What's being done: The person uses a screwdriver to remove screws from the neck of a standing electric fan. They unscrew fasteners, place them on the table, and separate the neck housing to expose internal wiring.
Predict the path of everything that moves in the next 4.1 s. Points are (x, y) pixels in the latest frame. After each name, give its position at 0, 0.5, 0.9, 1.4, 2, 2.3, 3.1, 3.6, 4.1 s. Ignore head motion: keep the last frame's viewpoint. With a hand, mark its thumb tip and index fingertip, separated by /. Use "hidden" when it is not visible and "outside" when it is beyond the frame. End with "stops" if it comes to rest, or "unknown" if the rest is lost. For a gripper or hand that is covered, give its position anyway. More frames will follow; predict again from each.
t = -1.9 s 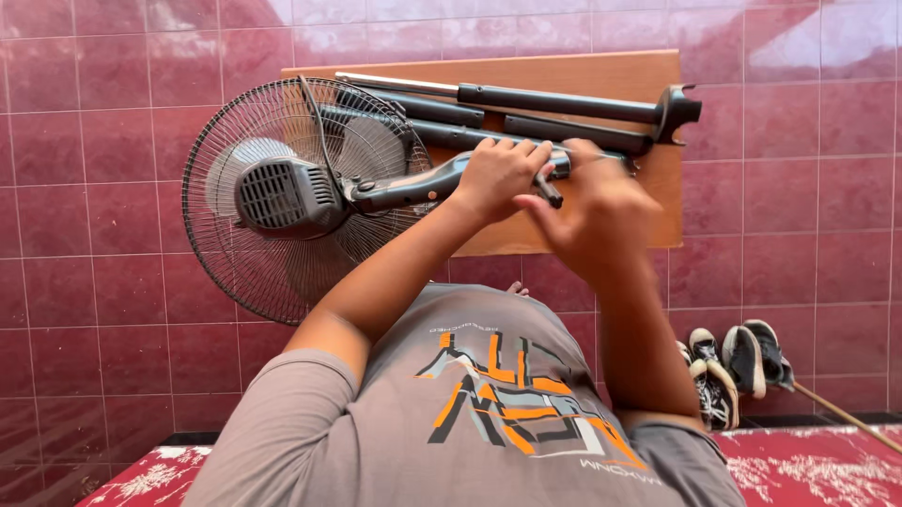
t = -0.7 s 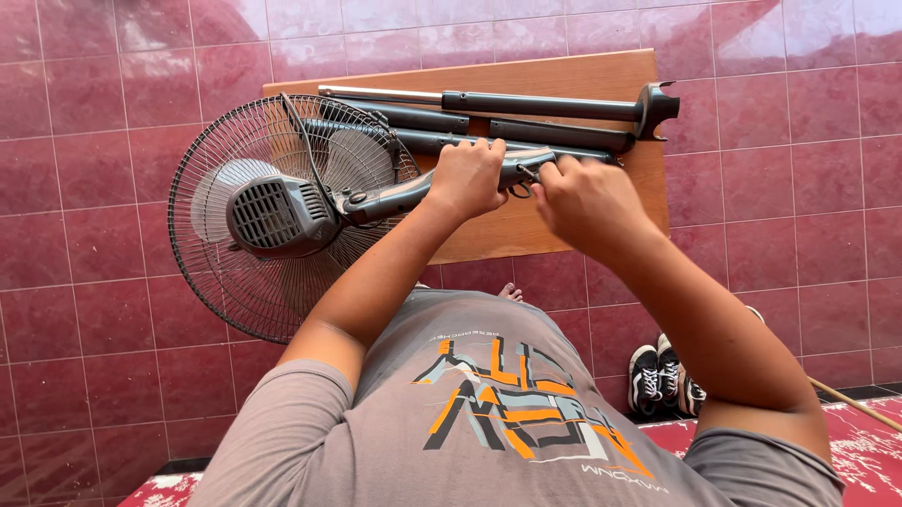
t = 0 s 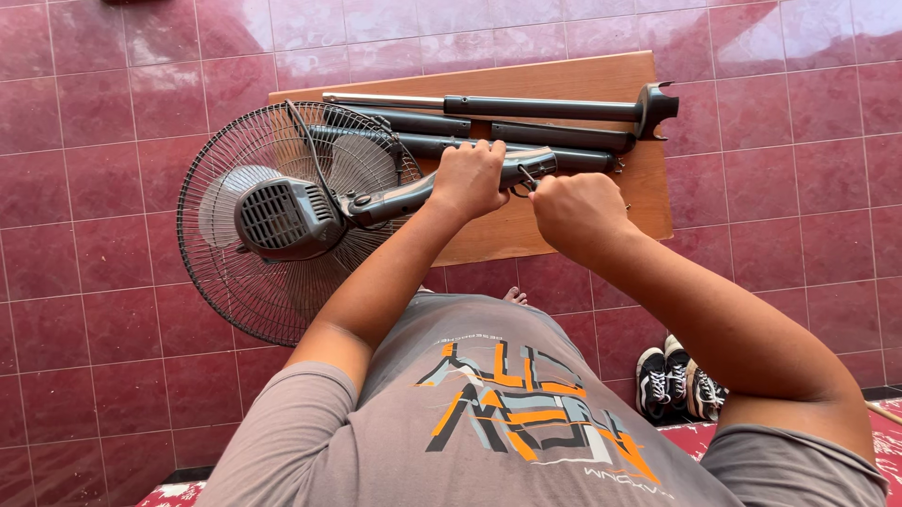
left hand: (502, 195)/(492, 159) (517, 175)/(536, 161) (512, 191)/(511, 141) (507, 187)/(496, 149) (501, 193)/(499, 152) stops
right hand: (541, 202)/(564, 210) (525, 196)/(534, 185) (519, 192)/(541, 188) (518, 216)/(520, 186) (537, 195)/(542, 185) (529, 189)/(536, 185) (528, 201)/(536, 188) (534, 200)/(548, 208) (539, 180)/(542, 177)

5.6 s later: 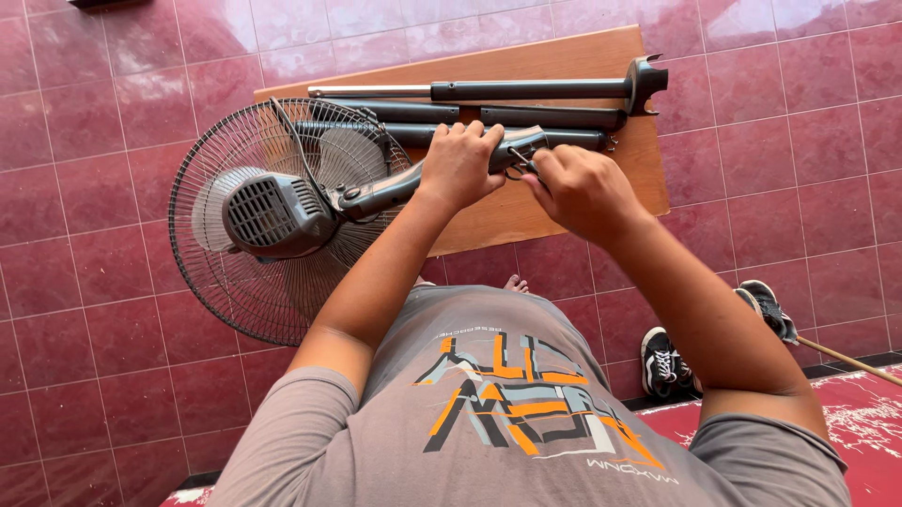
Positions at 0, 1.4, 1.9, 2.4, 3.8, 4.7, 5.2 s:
black-handled screwdriver: (533, 166) (526, 169) (525, 168) (513, 200) (533, 181) (520, 191) (540, 186)
right hand: (525, 177)/(548, 177) (536, 184)/(545, 186) (518, 179)/(540, 187) (516, 208)/(501, 193) (526, 184)/(528, 169) (519, 192)/(521, 179) (533, 180)/(547, 183)

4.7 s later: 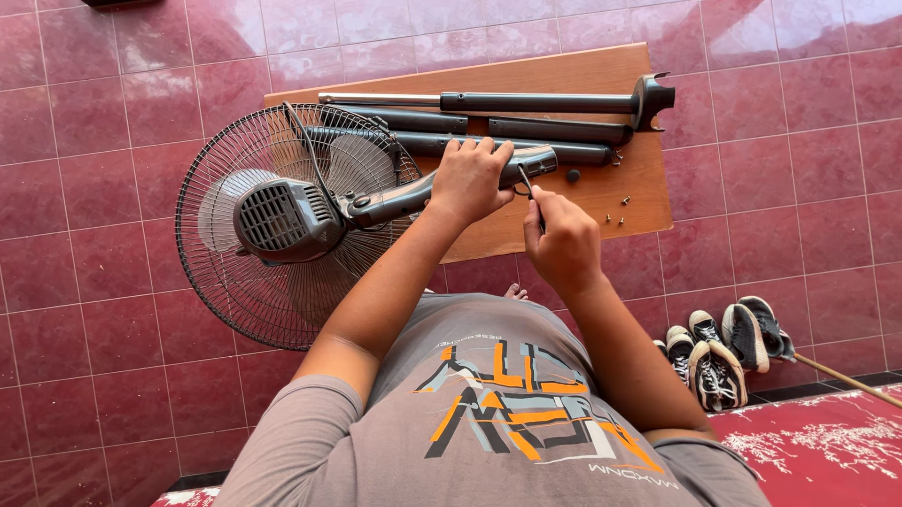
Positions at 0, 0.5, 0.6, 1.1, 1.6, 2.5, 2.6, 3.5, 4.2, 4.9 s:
black-handled screwdriver: (534, 199) (554, 194) (554, 196) (548, 191) (540, 194) (548, 187) (549, 188) stops
right hand: (533, 200)/(535, 187) (547, 188)/(561, 191) (545, 192)/(563, 206) (548, 199)/(564, 210) (540, 206)/(551, 213) (547, 194)/(562, 200) (548, 197)/(563, 207) (539, 197)/(552, 207) (544, 194)/(546, 183) (542, 199)/(536, 152)

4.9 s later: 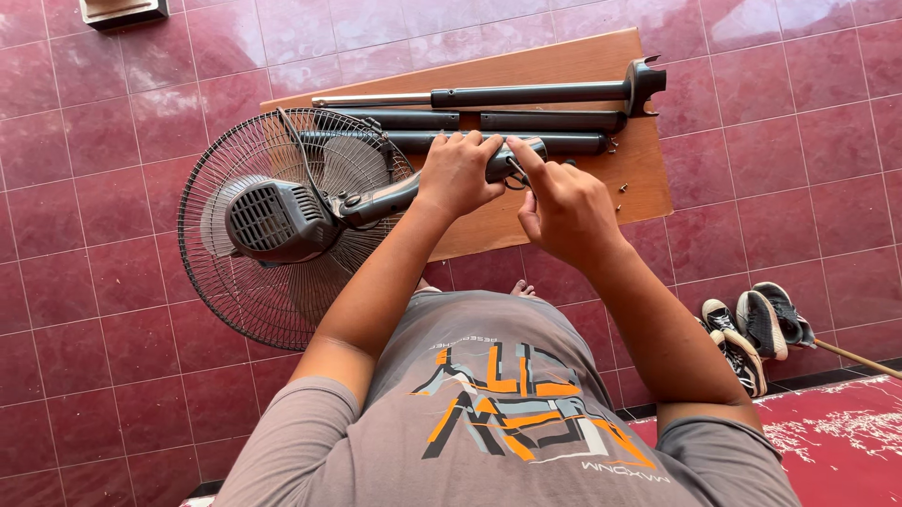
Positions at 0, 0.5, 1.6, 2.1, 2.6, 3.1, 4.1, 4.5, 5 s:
right hand: (531, 190)/(520, 143) (530, 181)/(542, 180) (536, 196)/(530, 181) (530, 196)/(532, 185) (519, 206)/(518, 191) (528, 194)/(534, 192) (522, 192)/(538, 190) (527, 193)/(548, 195) (525, 194)/(518, 166)

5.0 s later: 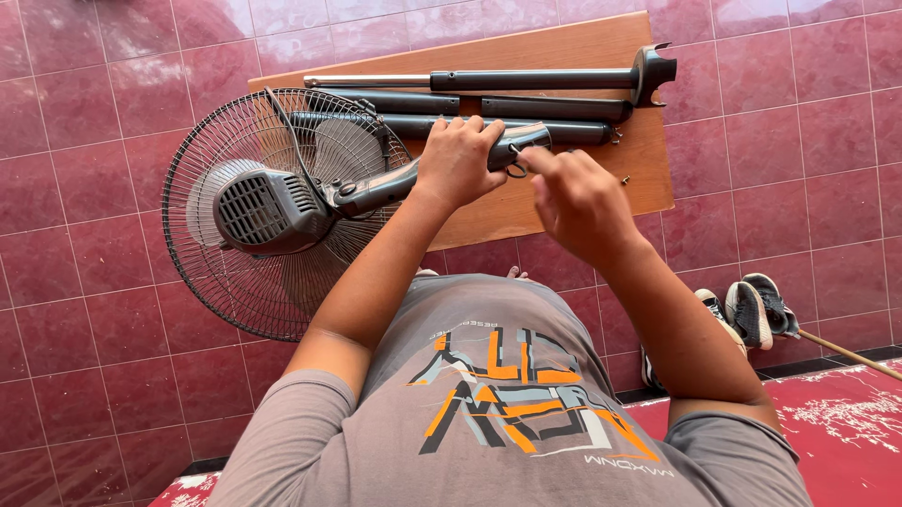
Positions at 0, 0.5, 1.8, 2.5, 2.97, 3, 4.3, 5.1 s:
left hand: (502, 174)/(497, 129) (504, 176)/(497, 131) (504, 173)/(498, 129) (505, 173)/(497, 129) (505, 171)/(498, 127) (505, 171)/(498, 127) (519, 146)/(514, 145) (518, 150)/(521, 142)
right hand: (535, 183)/(530, 154) (535, 185)/(555, 189) (545, 177)/(570, 186) (537, 181)/(565, 187) (538, 176)/(565, 184) (536, 177)/(561, 181) (524, 174)/(534, 156) (537, 173)/(532, 154)

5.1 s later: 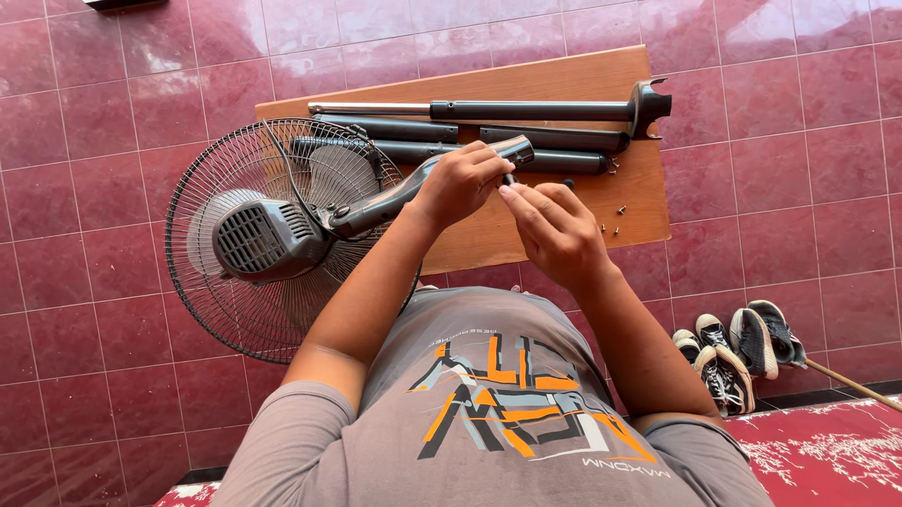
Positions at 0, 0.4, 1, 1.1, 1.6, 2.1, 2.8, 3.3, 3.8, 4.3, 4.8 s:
left hand: (505, 177)/(508, 170) (504, 171)/(502, 161) (502, 171)/(490, 131) (500, 170)/(487, 132) (501, 161)/(493, 158) (498, 164)/(491, 153) (497, 161)/(495, 157) (499, 178)/(478, 145) (499, 181)/(479, 153) (499, 181)/(481, 149) (496, 169)/(507, 157)
right hand: (518, 202)/(512, 185) (526, 200)/(523, 181) (532, 201)/(527, 181) (534, 201)/(526, 181) (518, 188)/(523, 158) (517, 190)/(523, 149) (519, 191)/(514, 163) (519, 199)/(525, 188) (510, 193)/(515, 191) (523, 186)/(529, 181) (506, 192)/(508, 162)

